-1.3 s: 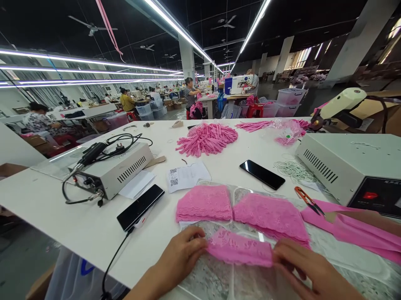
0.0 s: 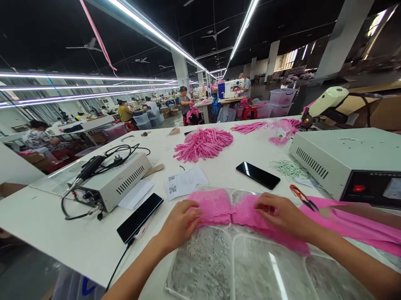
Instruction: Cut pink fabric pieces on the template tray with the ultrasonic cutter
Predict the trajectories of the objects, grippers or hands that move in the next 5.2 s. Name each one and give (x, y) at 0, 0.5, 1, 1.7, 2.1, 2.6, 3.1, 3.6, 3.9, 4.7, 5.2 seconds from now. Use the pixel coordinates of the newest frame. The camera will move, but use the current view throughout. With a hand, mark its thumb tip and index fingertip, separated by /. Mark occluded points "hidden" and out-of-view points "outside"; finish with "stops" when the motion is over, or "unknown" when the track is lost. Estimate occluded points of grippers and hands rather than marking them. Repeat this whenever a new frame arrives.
left hand: (198, 217)/(204, 214) (187, 227)/(188, 216) (182, 211)/(187, 213) (222, 224)/(224, 220) (244, 213)/(244, 218) (246, 209)/(250, 210) (210, 262)/(219, 271) (222, 234)/(230, 234) (237, 223)/(237, 225) (238, 214)/(241, 218) (239, 211)/(236, 203)
right hand: (256, 208)/(255, 214) (240, 219)/(234, 216) (232, 211)/(229, 215) (276, 221)/(275, 219) (278, 219)/(280, 228) (286, 213)/(285, 220) (272, 288)/outside (251, 221)/(249, 226) (252, 221)/(252, 228) (247, 211)/(247, 212) (248, 207)/(248, 207)

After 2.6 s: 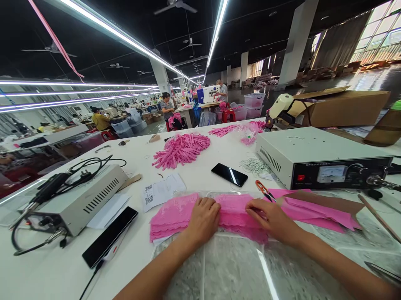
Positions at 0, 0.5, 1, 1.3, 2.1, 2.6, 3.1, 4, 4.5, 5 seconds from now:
pink lace piece: hidden hidden hidden hidden (229, 209) (226, 209) (227, 206) (260, 204) (304, 229) (330, 287)
left hand: (217, 210)/(221, 211) (180, 270)/(190, 278) (195, 239)/(203, 238) (210, 225)/(211, 227) (210, 216)/(214, 220) (212, 213)/(210, 206) (212, 213)/(209, 215) (249, 220)/(237, 216) (260, 229)/(264, 228) (279, 255)/(288, 256)
right hand: (248, 209)/(249, 216) (235, 282)/(230, 297) (222, 221)/(221, 226) (222, 221)/(223, 227) (218, 213)/(220, 213) (219, 208)/(221, 208) (211, 210)/(211, 207) (274, 191)/(273, 196) (345, 237)/(348, 246) (371, 257)/(358, 254)

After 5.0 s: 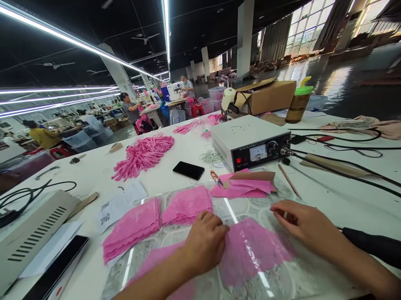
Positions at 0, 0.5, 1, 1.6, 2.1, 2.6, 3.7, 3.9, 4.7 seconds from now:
sheer pink fabric piece: hidden (240, 187) (240, 181) (235, 180) (228, 193) (232, 218) (173, 268) (174, 279) (177, 282)
left hand: (221, 236)/(228, 235) (236, 193)/(233, 187) (233, 176)/(230, 173) (218, 173)/(219, 177) (215, 198)/(214, 205) (206, 224)/(210, 231) (137, 276)/(142, 282) outside outside
right hand: (277, 214)/(272, 215) (254, 191)/(248, 192) (247, 184)/(249, 181) (255, 184)/(252, 186) (243, 199)/(234, 190) (249, 225)/(243, 231) (196, 271)/(189, 295) (188, 286)/outside (184, 292)/outside

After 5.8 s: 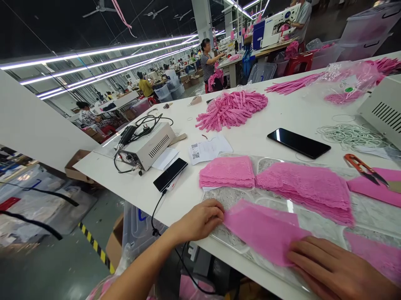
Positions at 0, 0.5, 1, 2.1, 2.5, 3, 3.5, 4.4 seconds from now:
sheer pink fabric piece: (263, 232) (261, 229) (264, 220) (257, 203) stops
sheer pink fabric piece: hidden hidden (284, 236) (277, 210) (398, 261) outside outside outside
left hand: (223, 219)/(224, 227) (227, 226)/(227, 229) (290, 262)/(288, 261) (255, 193)/(262, 196) outside outside (374, 282)/(398, 282) (360, 276)/(386, 276)
right hand: (304, 262)/(283, 257) (301, 253)/(292, 266) (298, 248)/(299, 261) (345, 240)/(353, 260) outside outside outside outside

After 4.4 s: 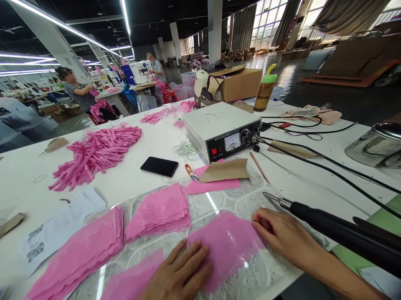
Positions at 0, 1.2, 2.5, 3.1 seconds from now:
black ultrasonic cutter handpiece: (335, 227) (335, 227) (355, 239) (363, 229)
sheer pink fabric piece: (226, 242) (226, 243) (238, 231) (238, 231)
left hand: (201, 286)/(212, 265) (201, 283)/(212, 264) (244, 254)/(253, 243) (243, 258)/(254, 245)
right hand: (255, 222)/(262, 232) (267, 226)/(265, 229) (303, 246)/(305, 230) (396, 216)/(368, 204)

